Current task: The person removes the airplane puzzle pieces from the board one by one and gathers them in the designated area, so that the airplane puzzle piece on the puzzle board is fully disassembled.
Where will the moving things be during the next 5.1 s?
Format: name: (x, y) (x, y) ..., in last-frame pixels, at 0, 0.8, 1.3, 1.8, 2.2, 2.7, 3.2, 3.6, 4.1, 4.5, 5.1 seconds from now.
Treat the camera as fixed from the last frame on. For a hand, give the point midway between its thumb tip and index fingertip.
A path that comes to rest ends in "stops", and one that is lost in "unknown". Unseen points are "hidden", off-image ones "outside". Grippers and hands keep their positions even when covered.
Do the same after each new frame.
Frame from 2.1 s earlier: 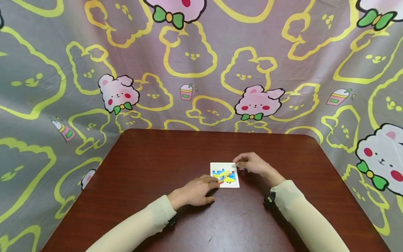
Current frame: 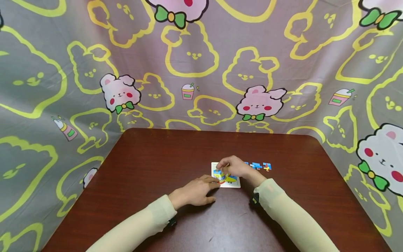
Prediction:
blue and yellow edge puzzle piece: (218, 174) (218, 174) (218, 174) (218, 174) (218, 174) (218, 173) (218, 172) (222, 172) (231, 171) (238, 171) (244, 174)
right hand: (220, 171) (220, 170) (220, 171) (220, 171) (220, 171) (219, 171) (219, 170) (223, 170) (232, 169) (239, 169) (245, 171)

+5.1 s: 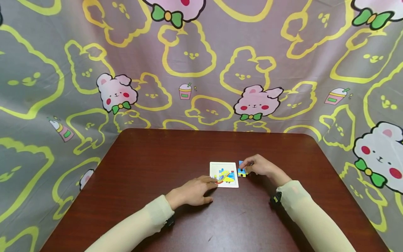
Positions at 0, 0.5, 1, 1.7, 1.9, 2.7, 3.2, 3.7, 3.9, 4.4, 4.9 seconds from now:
right hand: (243, 170) (243, 170) (241, 169) (231, 167) (230, 168) (225, 170) stops

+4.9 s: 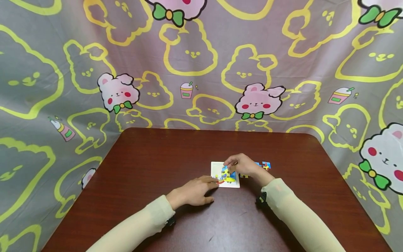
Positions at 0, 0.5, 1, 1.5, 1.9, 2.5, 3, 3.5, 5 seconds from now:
yellow and blue four-tab puzzle piece: (226, 171) (232, 170) (241, 171) (249, 173) (254, 174) stops
right hand: (226, 169) (233, 168) (243, 168) (251, 168) (255, 170) (258, 169) (256, 169) (247, 168) (232, 170)

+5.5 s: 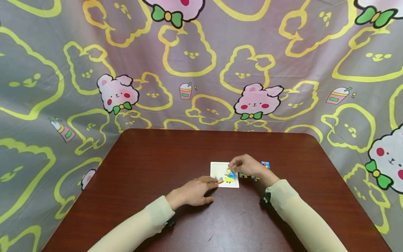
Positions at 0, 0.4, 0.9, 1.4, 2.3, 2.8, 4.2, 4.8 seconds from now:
blue airplane tail puzzle piece: (231, 174) (230, 174) (231, 173) (233, 174) (240, 173) (245, 172) (265, 173) (268, 174)
left hand: (216, 192) (216, 192) (216, 192) (215, 189) (211, 179) stops
right hand: (230, 170) (230, 171) (230, 171) (233, 170) (241, 169) (246, 169) (266, 170) (269, 171)

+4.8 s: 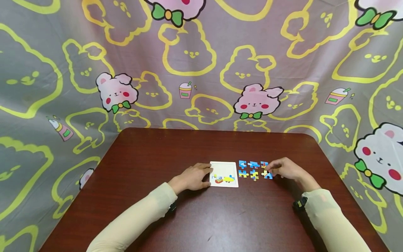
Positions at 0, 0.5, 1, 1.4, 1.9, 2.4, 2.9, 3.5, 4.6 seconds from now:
right hand: (268, 171) (267, 170) (259, 169) (252, 169) (242, 170) (234, 171) (229, 173) (221, 175) (218, 176)

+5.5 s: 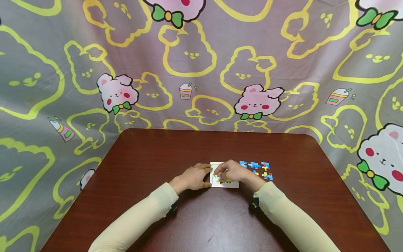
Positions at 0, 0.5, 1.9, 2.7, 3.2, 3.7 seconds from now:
white and red corner puzzle piece: (217, 180) (217, 179) (229, 178) (241, 182) (244, 185) (245, 186)
right hand: (218, 176) (218, 177) (229, 176) (242, 178) (246, 182) (247, 182)

